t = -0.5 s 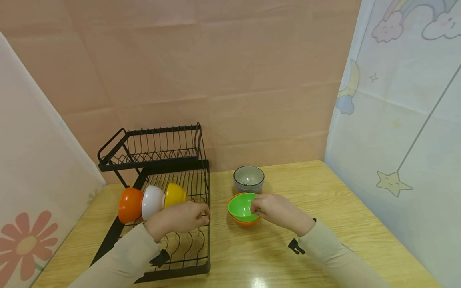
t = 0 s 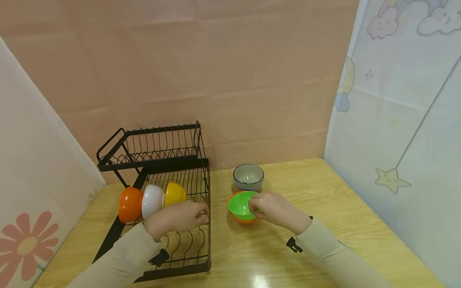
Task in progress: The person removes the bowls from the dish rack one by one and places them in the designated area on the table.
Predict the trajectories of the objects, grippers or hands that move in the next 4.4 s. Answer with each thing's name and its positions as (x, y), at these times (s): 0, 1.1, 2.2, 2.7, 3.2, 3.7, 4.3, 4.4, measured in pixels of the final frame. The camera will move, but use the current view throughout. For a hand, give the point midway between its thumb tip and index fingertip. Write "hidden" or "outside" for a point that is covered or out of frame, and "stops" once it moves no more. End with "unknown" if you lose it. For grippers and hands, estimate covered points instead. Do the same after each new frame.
left hand: (211, 222) (210, 223) (210, 223) (210, 223) (208, 221) (175, 183) (171, 190) (172, 191)
right hand: (258, 218) (260, 222) (265, 211) (277, 202) (279, 213) (278, 212) (275, 209) (275, 209)

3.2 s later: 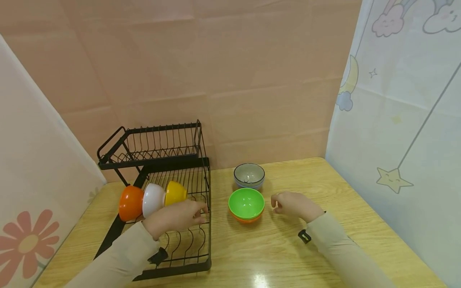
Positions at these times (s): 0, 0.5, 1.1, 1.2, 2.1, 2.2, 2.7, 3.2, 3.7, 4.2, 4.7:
yellow plastic bowl: (175, 193) (177, 199) (176, 199) (177, 199) (191, 196) (195, 197) (219, 183) (224, 191) (231, 195) stops
left hand: (208, 220) (176, 182) (172, 189) (172, 190) (188, 186) (194, 189) (217, 206) (222, 212) (228, 215) stops
right hand: (280, 213) (279, 212) (275, 208) (276, 208) (276, 208) (276, 208) (279, 209) (281, 209) (282, 207) (268, 181) (248, 213)

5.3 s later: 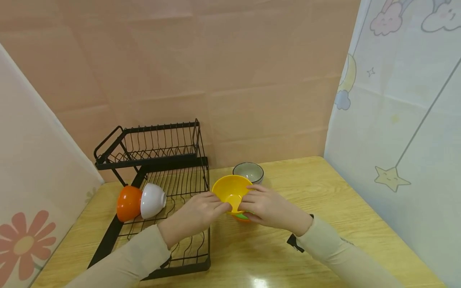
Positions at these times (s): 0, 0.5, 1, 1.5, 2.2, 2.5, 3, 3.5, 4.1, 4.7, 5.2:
yellow plastic bowl: (233, 194) (233, 194) (233, 194) (233, 193) (233, 192) (234, 192) (235, 191) (237, 190) (256, 170) (276, 163) (283, 169)
left hand: (231, 214) (231, 214) (231, 214) (232, 215) (212, 191) (210, 202) (207, 223) (204, 233) stops
right hand: (246, 214) (246, 214) (246, 214) (247, 212) (247, 210) (247, 209) (249, 209) (250, 208) (265, 186) (282, 178) (288, 182)

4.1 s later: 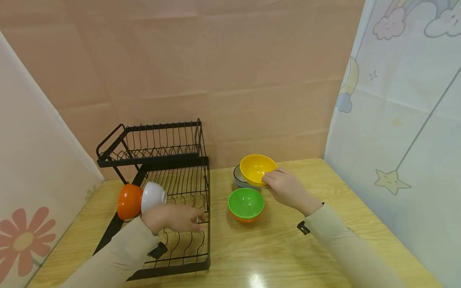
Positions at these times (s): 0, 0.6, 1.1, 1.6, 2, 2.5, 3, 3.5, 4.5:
yellow plastic bowl: (258, 170) (278, 164) (284, 170) (285, 177) stops
right hand: (267, 187) (284, 179) (289, 183) (291, 189) (292, 191) (289, 190) (289, 192) (291, 195) (279, 204)

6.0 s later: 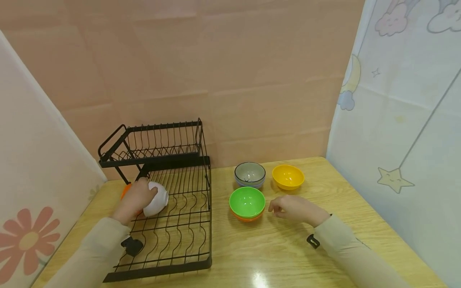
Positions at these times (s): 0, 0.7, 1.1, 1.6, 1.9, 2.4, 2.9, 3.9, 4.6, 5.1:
white plastic bowl: (156, 199) (156, 199) (155, 199) (156, 197) (165, 193) (198, 192) (221, 184) (234, 199) stops
left hand: (150, 186) (151, 189) (151, 190) (151, 187) (163, 186) (198, 195) (226, 207) (234, 222) stops
right hand: (278, 216) (278, 216) (279, 217) (280, 216) (279, 217) (279, 216) (278, 217) (280, 217) (263, 191) (249, 211)

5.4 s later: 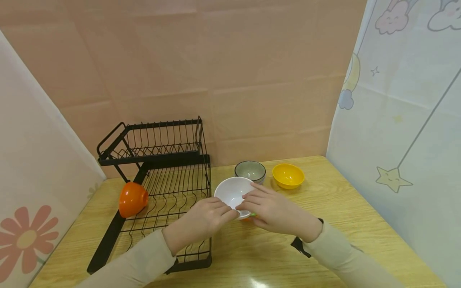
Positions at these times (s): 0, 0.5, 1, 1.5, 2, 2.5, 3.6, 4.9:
left hand: (237, 220) (238, 220) (238, 220) (238, 221) (237, 220) (237, 220) (237, 224) (202, 232)
right hand: (249, 215) (250, 220) (251, 220) (252, 221) (251, 220) (251, 220) (255, 218) (258, 215)

